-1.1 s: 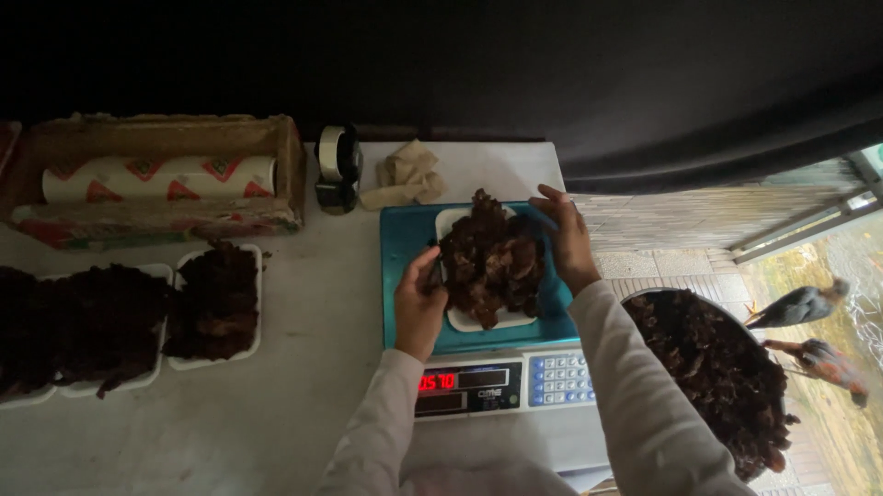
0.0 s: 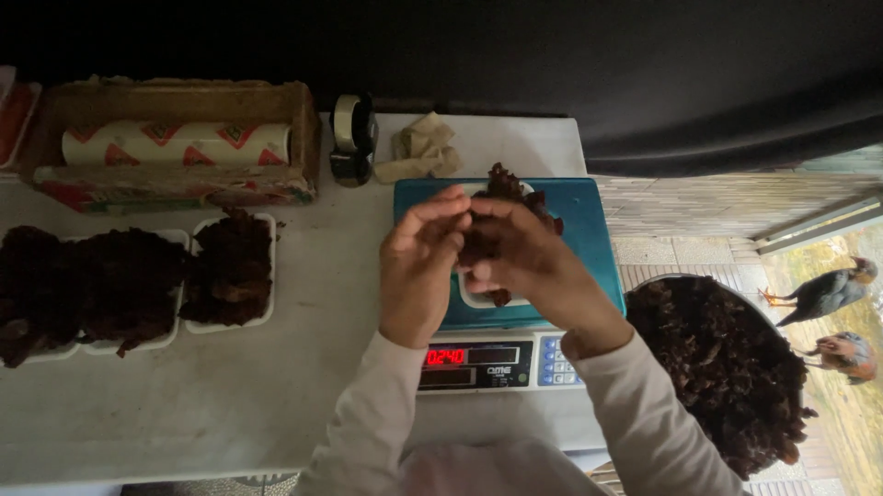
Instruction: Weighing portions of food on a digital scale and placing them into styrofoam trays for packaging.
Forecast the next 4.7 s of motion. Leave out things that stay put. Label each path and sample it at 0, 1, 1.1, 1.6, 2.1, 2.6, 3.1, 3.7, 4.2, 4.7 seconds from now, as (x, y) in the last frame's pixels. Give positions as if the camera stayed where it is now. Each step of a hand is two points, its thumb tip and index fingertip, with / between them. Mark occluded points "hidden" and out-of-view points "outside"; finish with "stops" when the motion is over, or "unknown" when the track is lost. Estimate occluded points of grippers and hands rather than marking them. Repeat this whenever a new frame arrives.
clump of dark food: (505, 183) (501, 189) (500, 189) (516, 170) (609, 183) (575, 245) (554, 230) (538, 205) (559, 212) (630, 195)
small dark food piece: hidden hidden hidden hidden hidden hidden (454, 221) (455, 214) (428, 264) (426, 261)
left hand: (466, 234)/(460, 203) (424, 235)/(429, 219) (424, 235)/(430, 216) (442, 234)/(443, 223) (424, 223)/(429, 213) (457, 227)/(453, 226) (476, 226)/(465, 208) (486, 224)/(467, 198) (458, 210)/(447, 205) (426, 258)/(438, 237)
right hand: (470, 268)/(469, 202) (503, 188)/(501, 171) (495, 187)/(493, 177) (515, 161)/(513, 155) (635, 152)/(616, 174) (571, 234)/(560, 207) (539, 226)/(521, 199) (525, 212)/(507, 195) (550, 200)/(548, 179) (634, 169)/(628, 151)

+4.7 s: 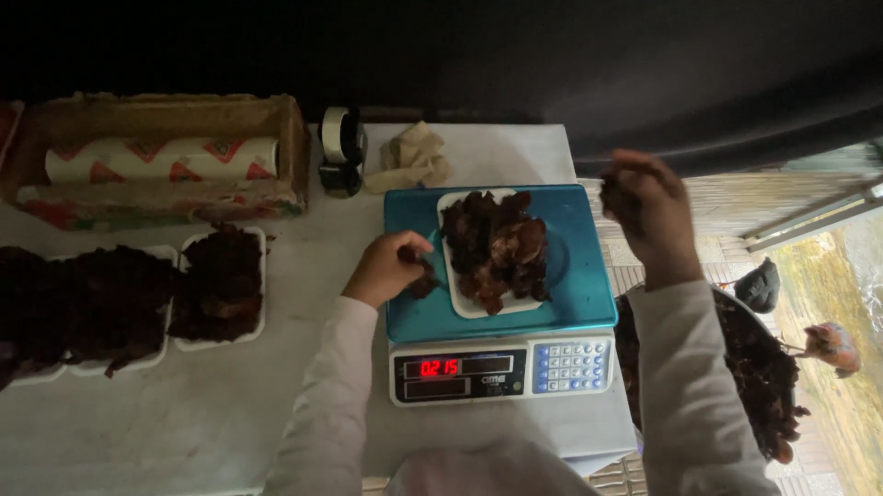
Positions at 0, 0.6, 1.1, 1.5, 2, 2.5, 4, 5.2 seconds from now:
white foam tray of dark food: (493, 252) (493, 252) (493, 252) (493, 252) (493, 252) (493, 252) (481, 256) (299, 278)
clump of dark food: (620, 201) (514, 232) (527, 245) (582, 218) (606, 239) (576, 268) (562, 272) (340, 292)
small dark food piece: (418, 273) (469, 200) hidden hidden hidden hidden hidden hidden
left hand: (418, 269)/(430, 247) (498, 207)/(498, 178) (430, 220)/(435, 219) (429, 283)/(423, 277) (416, 253)/(421, 253) (448, 262)/(444, 261) (453, 277)/(444, 284) (282, 301)/(287, 305)
right hand: (622, 177)/(616, 159) (521, 200)/(490, 180) (510, 210)/(504, 198) (592, 193)/(586, 194) (609, 228)/(595, 201) (563, 249)/(548, 234) (540, 253)/(525, 237) (287, 276)/(334, 270)

